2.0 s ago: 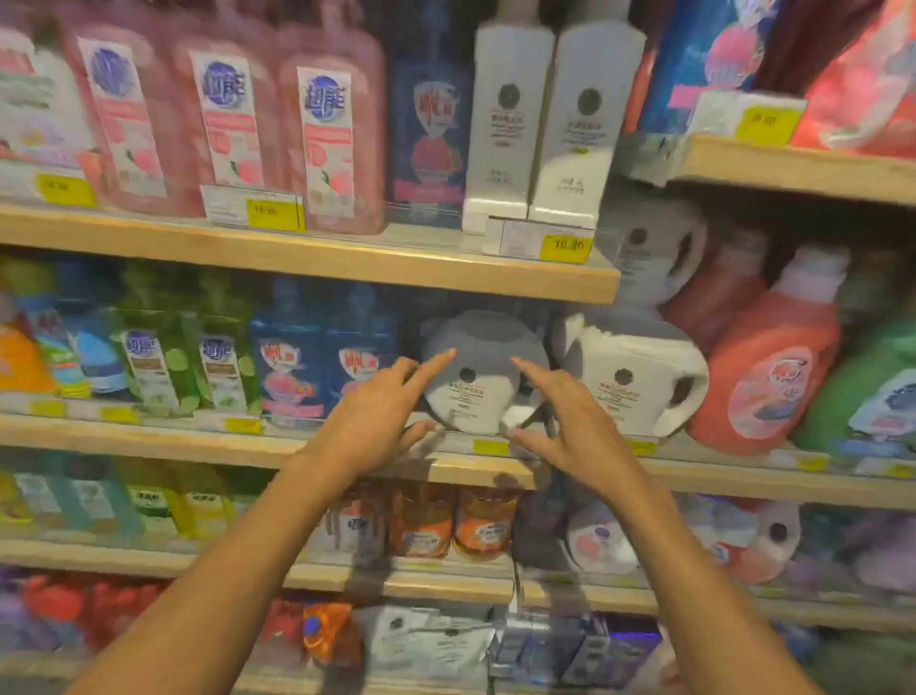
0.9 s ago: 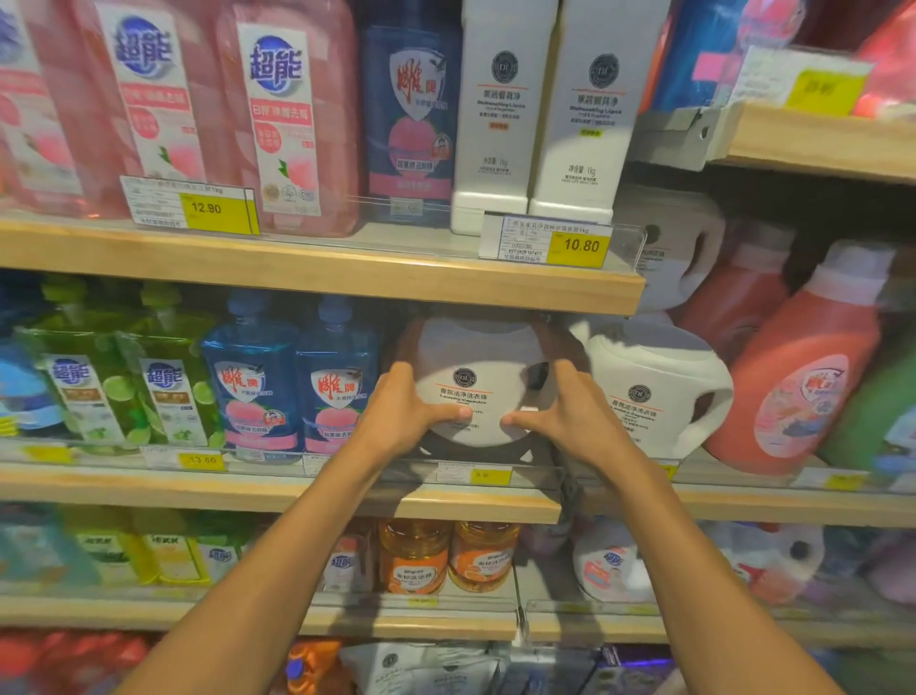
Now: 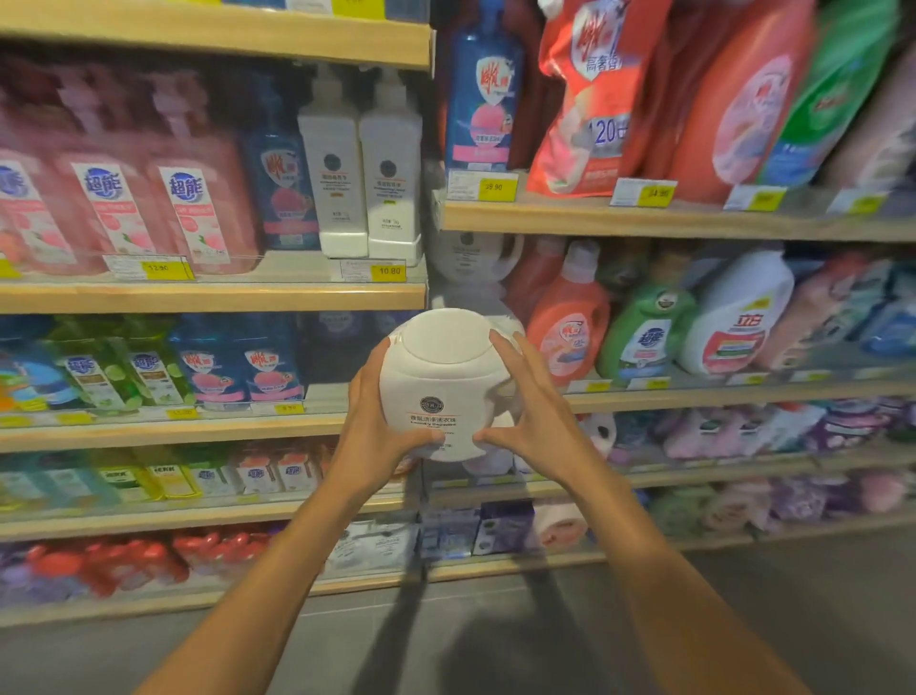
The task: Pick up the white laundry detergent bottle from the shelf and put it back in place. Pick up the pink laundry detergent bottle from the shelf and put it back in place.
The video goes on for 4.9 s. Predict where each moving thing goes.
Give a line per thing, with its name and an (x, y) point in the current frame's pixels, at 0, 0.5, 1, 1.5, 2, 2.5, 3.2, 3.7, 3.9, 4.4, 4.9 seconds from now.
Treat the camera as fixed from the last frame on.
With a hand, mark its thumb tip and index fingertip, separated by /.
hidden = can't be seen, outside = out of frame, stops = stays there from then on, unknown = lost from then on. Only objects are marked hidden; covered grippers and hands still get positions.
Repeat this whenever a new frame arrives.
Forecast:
white laundry detergent bottle: (447, 384) (551, 348) (521, 325) (505, 299) (490, 290) (486, 284) (484, 285) (477, 281) stops
left hand: (448, 435)/(405, 337) (572, 405)/(516, 296) (533, 368)/(491, 282) (513, 328)/(482, 256) (495, 308)/(462, 276) (495, 296)/(455, 251) (490, 295)/(456, 273) (532, 331)/(509, 296) (593, 362)/(568, 313) (881, 459)/(833, 372) outside
right hand: (476, 440)/(493, 333) (589, 407)/(617, 287) (553, 369)/(575, 277) (532, 332)/(550, 253) (514, 312)/(536, 291) (512, 302)/(550, 299) (515, 301)/(549, 302) (611, 339)/(607, 327) (708, 360)/(693, 334) outside outside

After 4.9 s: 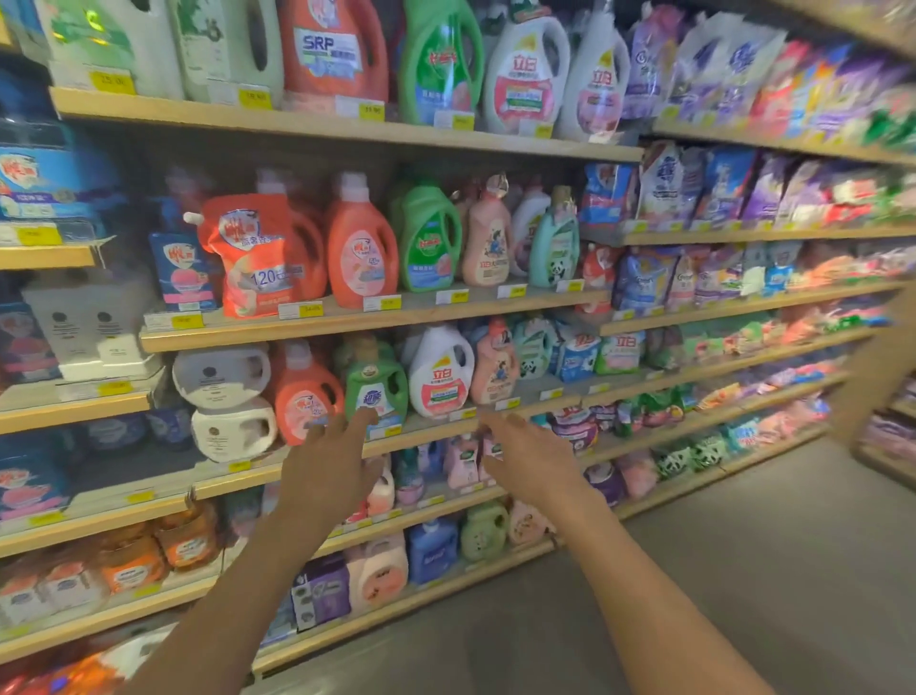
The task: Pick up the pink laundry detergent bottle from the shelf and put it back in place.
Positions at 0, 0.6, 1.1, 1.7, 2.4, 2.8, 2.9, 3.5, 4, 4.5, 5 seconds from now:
pink laundry detergent bottle: (495, 363) (495, 363) (495, 363) (495, 363) (498, 361) (502, 361) (504, 360) (521, 363) (559, 374) (577, 292) (563, 246)
left hand: (393, 453)/(381, 416) (576, 407)/(560, 396) (537, 375)/(525, 355) (505, 372)/(493, 338) (505, 384)/(496, 345) (509, 382)/(500, 343) (510, 380)/(501, 342) (527, 378)/(506, 336) (568, 396)/(543, 345) (582, 325)/(565, 262) (563, 280)/(553, 217)
right hand: (492, 452)/(490, 423) (680, 414)/(677, 386) (615, 371)/(611, 339) (550, 359)/(553, 322) (513, 372)/(520, 332) (516, 377)/(518, 336) (517, 376)/(521, 334) (533, 372)/(528, 332) (575, 390)/(570, 341) (591, 316)/(603, 258) (577, 270)/(589, 214)

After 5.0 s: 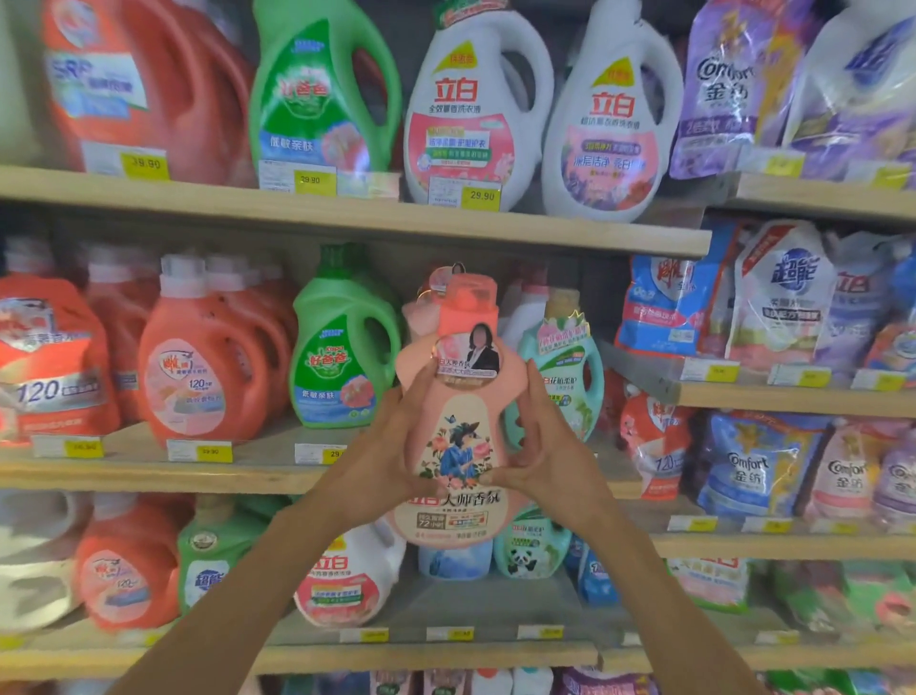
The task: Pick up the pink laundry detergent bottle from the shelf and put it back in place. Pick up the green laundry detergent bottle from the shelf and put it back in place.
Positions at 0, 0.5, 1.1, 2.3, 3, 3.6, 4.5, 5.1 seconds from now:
pink laundry detergent bottle: (458, 420) (465, 363) (458, 347) (438, 372) (439, 373) (430, 367) stops
left hand: (448, 492)/(427, 360) (452, 428)/(436, 317) (449, 404)/(436, 308) (436, 418)/(414, 329) (437, 414)/(421, 331) (459, 503)/(450, 420) (555, 436)/(555, 371) (560, 427)/(536, 352)
right hand: (475, 481)/(530, 357) (483, 416)/(528, 311) (475, 395)/(516, 306) (456, 406)/(488, 326) (473, 414)/(483, 349) (521, 506)/(515, 453) (621, 440)/(629, 382) (582, 421)/(610, 351)

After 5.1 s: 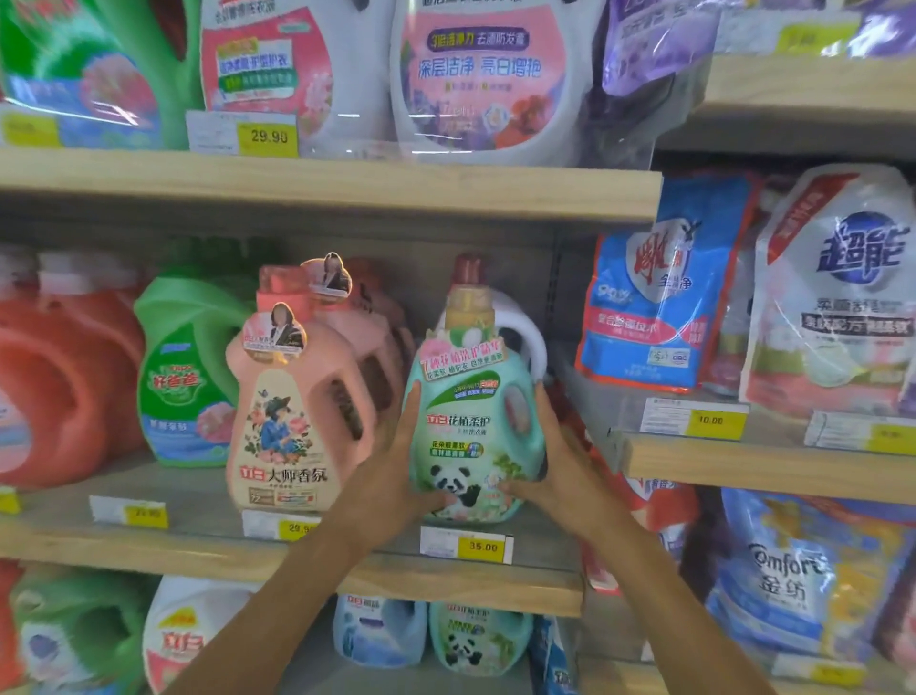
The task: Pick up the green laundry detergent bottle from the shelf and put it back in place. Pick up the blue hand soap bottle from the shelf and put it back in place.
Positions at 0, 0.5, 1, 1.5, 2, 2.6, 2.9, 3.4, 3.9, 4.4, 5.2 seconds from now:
mint green panda detergent bottle: (474, 416) (475, 415) (453, 391) (311, 477) (348, 664) (438, 689) (453, 659) (470, 646) (467, 648) (452, 688) (452, 688)
left hand: (455, 492)/(414, 379) (456, 487)/(406, 376) (430, 482)/(366, 373) (277, 622)/(114, 491) outside/(225, 683) outside/(375, 683) outside/(403, 653) outside/(421, 624) outside/(424, 628) outside unknown
right hand: (495, 483)/(542, 378) (496, 494)/(541, 387) (483, 488)/(553, 372) (354, 632)/(454, 474) outside/(472, 668) outside/(507, 681) outside/(515, 651) outside/(528, 632) outside/(518, 639) outside unknown

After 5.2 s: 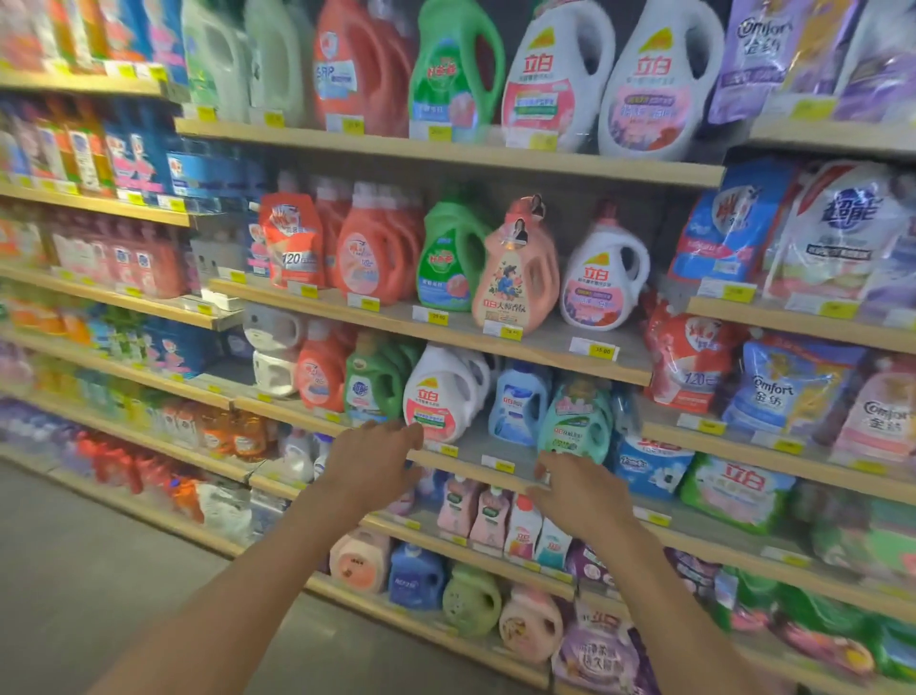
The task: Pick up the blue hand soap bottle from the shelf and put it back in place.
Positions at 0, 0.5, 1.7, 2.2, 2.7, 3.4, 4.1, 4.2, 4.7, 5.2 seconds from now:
blue hand soap pump bottle: (259, 244) (259, 244) (259, 244) (259, 244) (259, 244) (263, 237) (237, 223) (231, 217) (146, 216) (60, 236)
left hand: (424, 464)/(419, 438) (234, 424)/(224, 409) (128, 316)/(126, 307) (196, 274)/(198, 265) (234, 260)/(239, 253) (253, 242)/(247, 214) (236, 237)/(212, 193) (230, 234)/(204, 190) (143, 240)/(116, 187) (58, 261)/(39, 202)
right hand: (527, 482)/(534, 469) (352, 422)/(362, 412) (205, 303)/(217, 298) (224, 264)/(235, 256) (243, 252)/(255, 242) (263, 256)/(273, 222) (238, 239)/(243, 195) (230, 236)/(235, 191) (144, 241)/(140, 187) (58, 258)/(46, 203)

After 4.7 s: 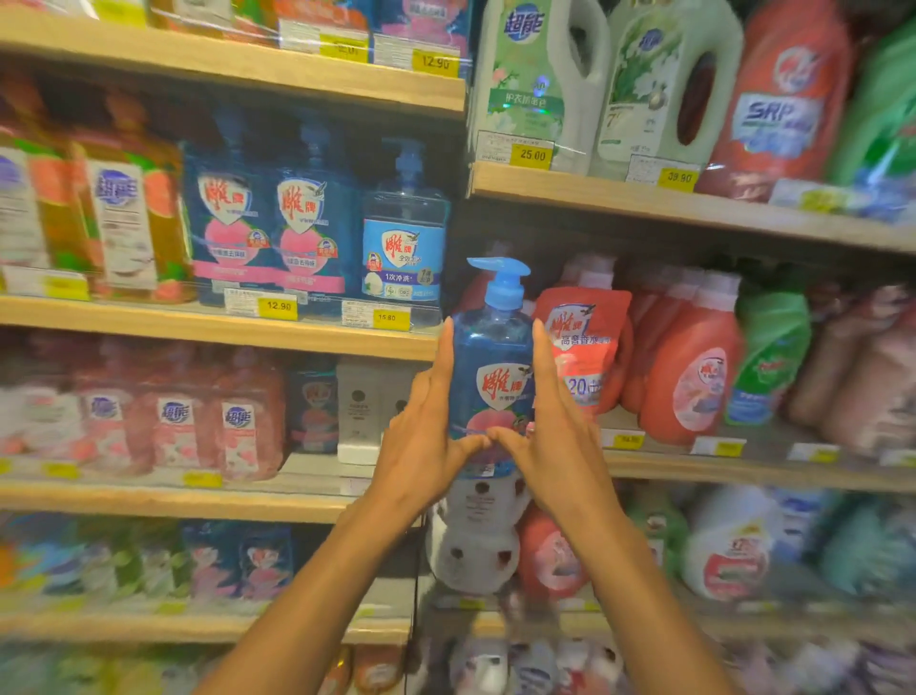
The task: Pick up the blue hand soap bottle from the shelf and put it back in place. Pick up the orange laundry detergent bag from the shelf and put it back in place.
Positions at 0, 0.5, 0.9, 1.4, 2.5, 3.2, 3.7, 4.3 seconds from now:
blue hand soap pump bottle: (492, 380) (360, 482) (297, 454) (303, 421) stops
left hand: (495, 437)/(440, 326) (355, 563)/(282, 403) (291, 508)/(241, 394) (295, 456)/(250, 383) (304, 454)/(272, 393) (246, 466)/(234, 437) (254, 515)/(245, 479) (469, 530)/(440, 495)
right hand: (487, 437)/(540, 328) (345, 551)/(403, 423) (289, 498)/(324, 405) (294, 458)/(315, 396) (305, 447)/(329, 391) (306, 475)/(314, 450) (369, 535)/(382, 501) (600, 557)/(603, 514)

